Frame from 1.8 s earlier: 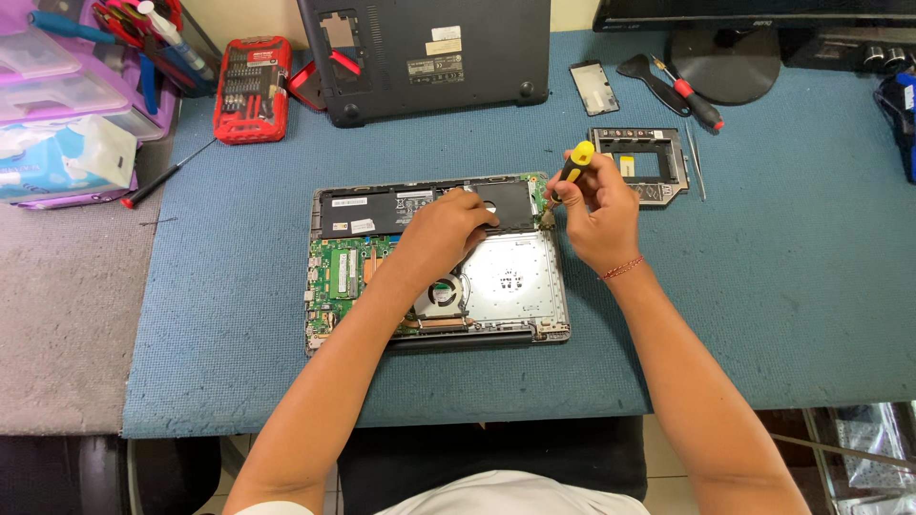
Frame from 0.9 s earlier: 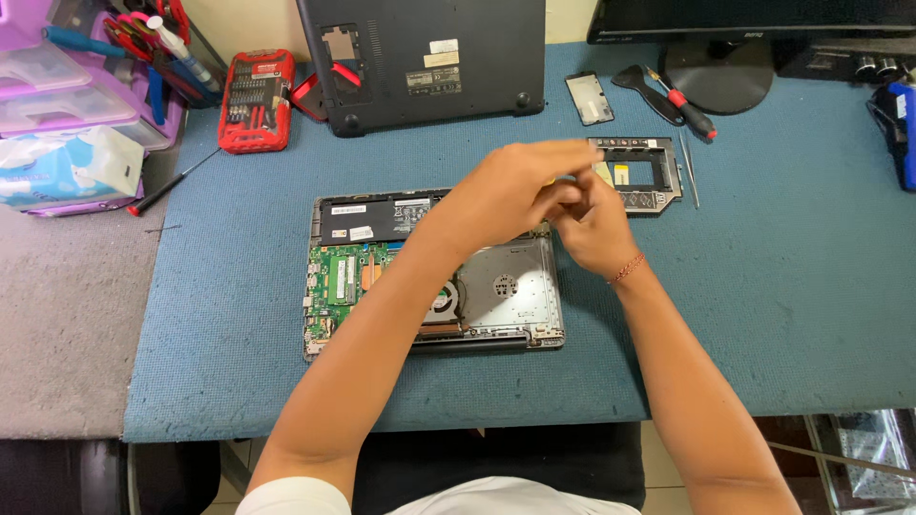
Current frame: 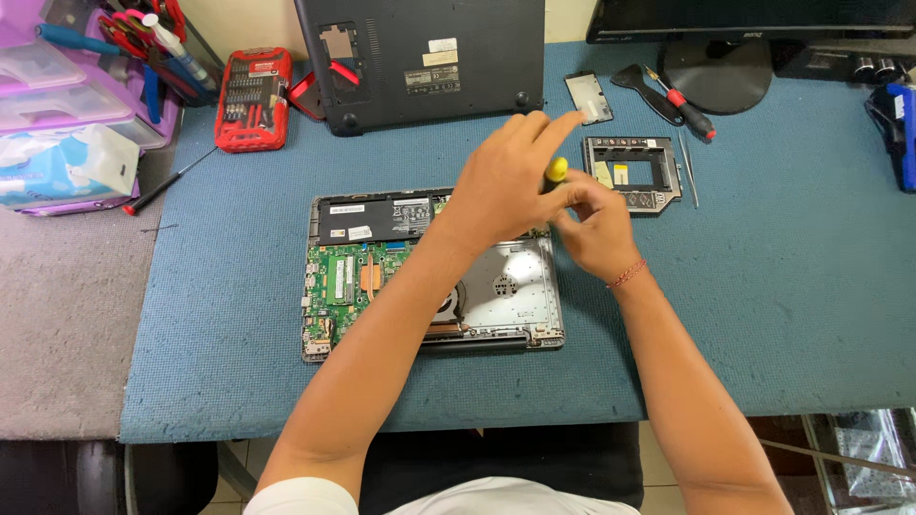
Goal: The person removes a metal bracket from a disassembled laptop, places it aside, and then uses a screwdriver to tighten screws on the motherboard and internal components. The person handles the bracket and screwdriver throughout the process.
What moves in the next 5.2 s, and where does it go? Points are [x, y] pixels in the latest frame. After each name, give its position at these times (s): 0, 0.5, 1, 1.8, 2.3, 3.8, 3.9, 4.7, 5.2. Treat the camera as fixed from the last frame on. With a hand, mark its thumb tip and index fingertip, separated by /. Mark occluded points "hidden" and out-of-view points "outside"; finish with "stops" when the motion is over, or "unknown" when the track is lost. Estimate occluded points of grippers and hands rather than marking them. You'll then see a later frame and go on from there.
yellow and black screwdriver: [554, 179] [612, 160] [624, 156] [565, 196] [556, 202] stops
left hand: [591, 187]/[575, 118] [531, 214]/[539, 210] [530, 236]/[537, 186] [513, 240]/[517, 180] [512, 240]/[526, 170] [509, 243]/[525, 172] [509, 244]/[527, 171] stops
right hand: [540, 203]/[539, 195] [614, 165]/[625, 134] [612, 178]/[614, 157] [540, 233]/[564, 211] [543, 244]/[558, 214] [541, 244]/[553, 214] [540, 242]/[552, 211] [541, 243]/[554, 213] [543, 241]/[554, 219]

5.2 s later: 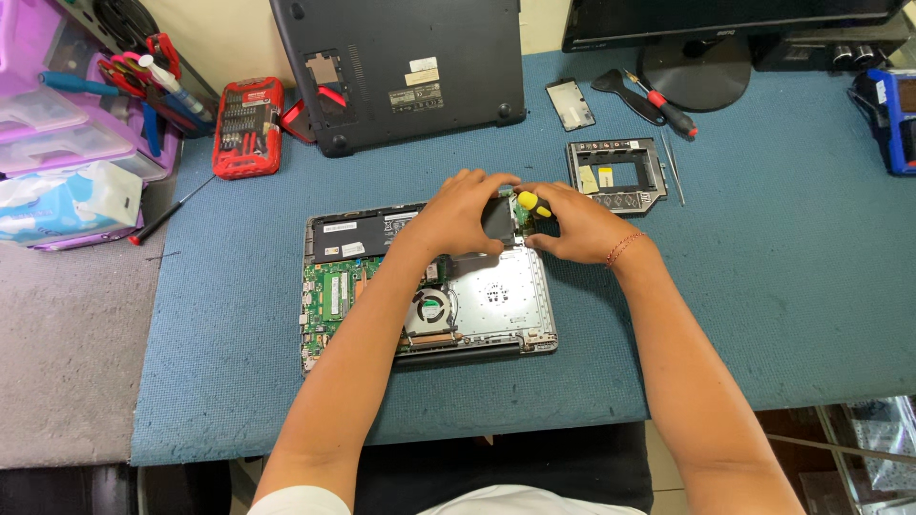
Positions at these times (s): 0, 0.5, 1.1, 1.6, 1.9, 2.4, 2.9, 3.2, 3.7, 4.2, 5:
yellow and black screwdriver: [535, 207] [536, 208] [534, 211] [537, 212] [534, 213] [475, 234] [448, 229] [495, 204] [491, 200] [527, 193] [554, 176]
black-covered metal drive bracket: [491, 220] [492, 219] [490, 219] [489, 219] [476, 223] [459, 228] [443, 229] [471, 224] stops
left hand: [497, 251]/[514, 183] [497, 250]/[516, 189] [496, 249]/[514, 191] [499, 254]/[513, 188] [446, 254]/[464, 193] [448, 260]/[461, 189] [447, 247]/[460, 198] [450, 245]/[461, 206] [481, 242]/[488, 216] [502, 245]/[504, 217] [498, 243]/[496, 197]
right hand: [530, 244]/[539, 222] [530, 243]/[539, 221] [529, 244]/[537, 222] [529, 243]/[538, 222] [529, 239]/[540, 224] [482, 241]/[492, 231] [480, 240]/[481, 224] [519, 220]/[526, 211] [515, 215]/[518, 209] [534, 217]/[547, 209] [552, 196]/[566, 194]

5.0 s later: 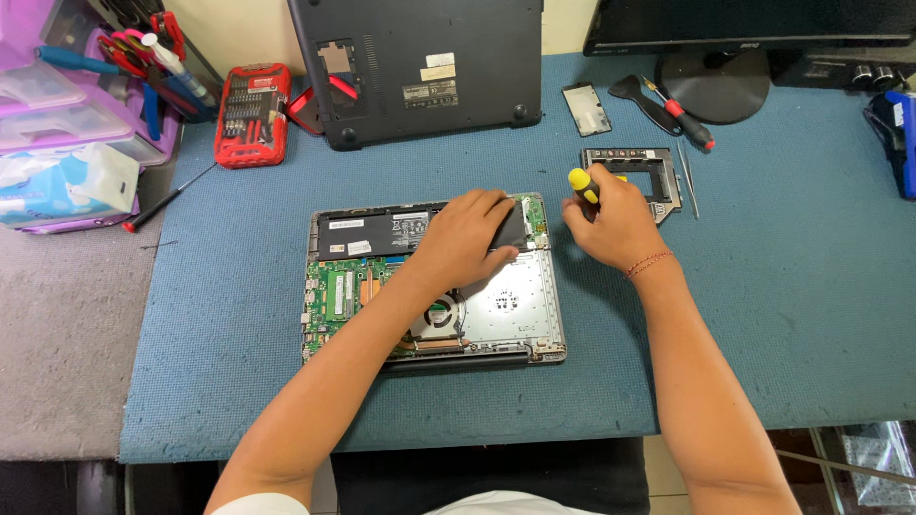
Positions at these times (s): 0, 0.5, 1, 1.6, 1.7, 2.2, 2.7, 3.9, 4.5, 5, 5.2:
yellow and black screwdriver: [587, 190] [572, 199] [536, 209] [533, 212] [540, 211] [583, 230] stops
opened laptop chassis: [434, 282] [434, 282] [434, 282] [434, 282] [434, 282] [434, 282] [420, 297] [450, 294] stops
black-covered metal drive bracket: [507, 229] [507, 229] [507, 229] [507, 229] [507, 229] [507, 229] [507, 229] [521, 250] [522, 241] [529, 240] [533, 241]
left hand: [510, 250]/[510, 203] [515, 256]/[524, 197] [512, 253]/[520, 186] [513, 253]/[518, 181] [512, 269]/[519, 181] [484, 430]/[480, 391] [402, 398]/[407, 367] [546, 266]/[573, 235] [551, 247]/[564, 231] [557, 248]/[576, 239] [558, 246]/[573, 238]
right hand: [568, 204]/[583, 204] [562, 213]/[569, 209] [544, 225]/[537, 213] [548, 225]/[531, 214] [544, 221]/[536, 215] [569, 217]/[590, 225] [542, 187]/[516, 207] [572, 290]/[617, 217] [571, 293]/[623, 229] stops

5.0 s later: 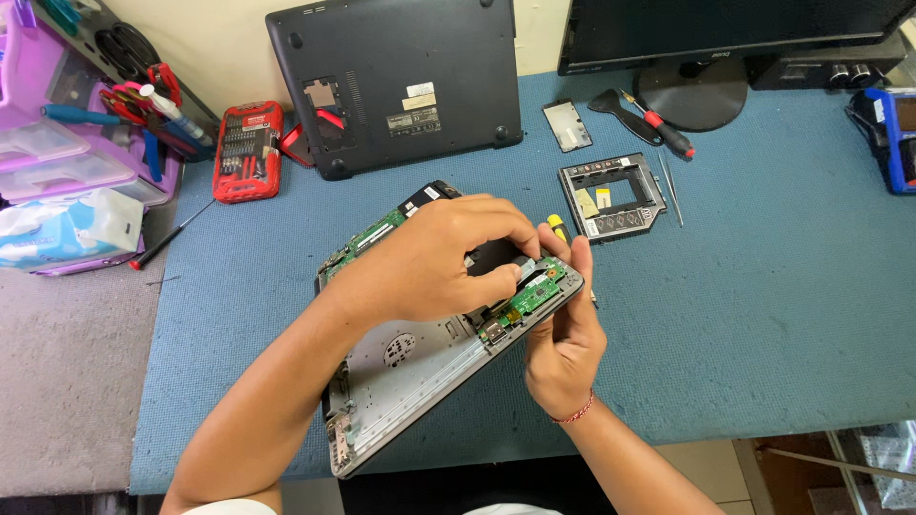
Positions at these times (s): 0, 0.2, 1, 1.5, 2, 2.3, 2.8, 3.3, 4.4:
opened laptop chassis: [434, 318] [434, 318] [415, 328] [411, 302] [387, 278] [396, 286] [404, 281] [405, 276] [420, 271]
small green circuit board: [527, 302] [527, 302] [527, 302] [527, 302] [527, 302] [527, 302] [527, 302] [527, 302] [509, 286]
black-covered metal drive bracket: [491, 263] [492, 264] [450, 311] [450, 311] [450, 311] [441, 302] [445, 274] [452, 263] hidden
left hand: [518, 270]/[536, 259] [517, 267]/[532, 259] [369, 432]/[352, 380] [348, 368]/[373, 357] [481, 410]/[471, 318] [475, 320]/[490, 284] [480, 285]/[496, 274] [483, 280]/[505, 252] [505, 301]/[507, 272]
right hand: [537, 307]/[587, 241] [539, 309]/[589, 243] [525, 325]/[533, 301] [486, 272]/[483, 225] [476, 257]/[462, 221] [484, 264]/[471, 217] [487, 252]/[486, 199] [490, 236]/[495, 189] [498, 235]/[503, 188]

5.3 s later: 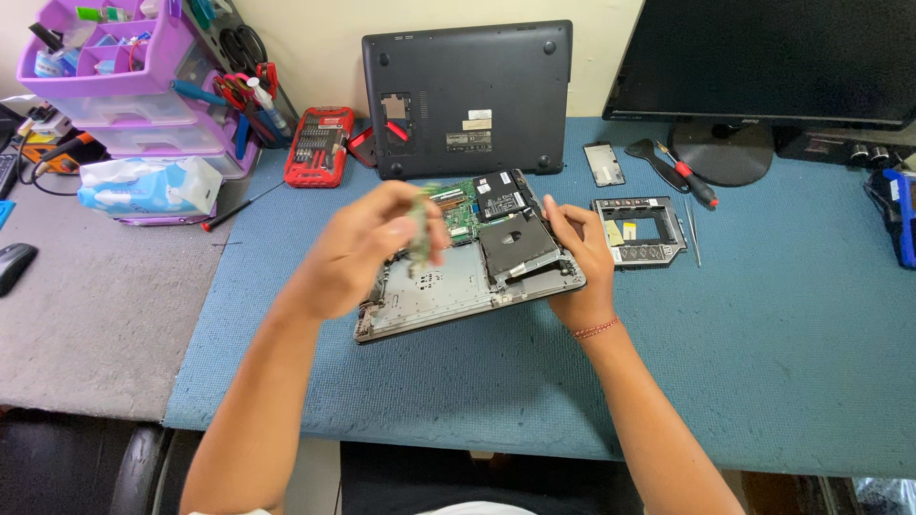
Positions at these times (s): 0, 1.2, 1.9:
black-covered metal drive bracket: [517, 243] [538, 247] [543, 254]
left hand: [410, 222]/[440, 212] [539, 262]/[551, 254] [534, 269]/[550, 257]

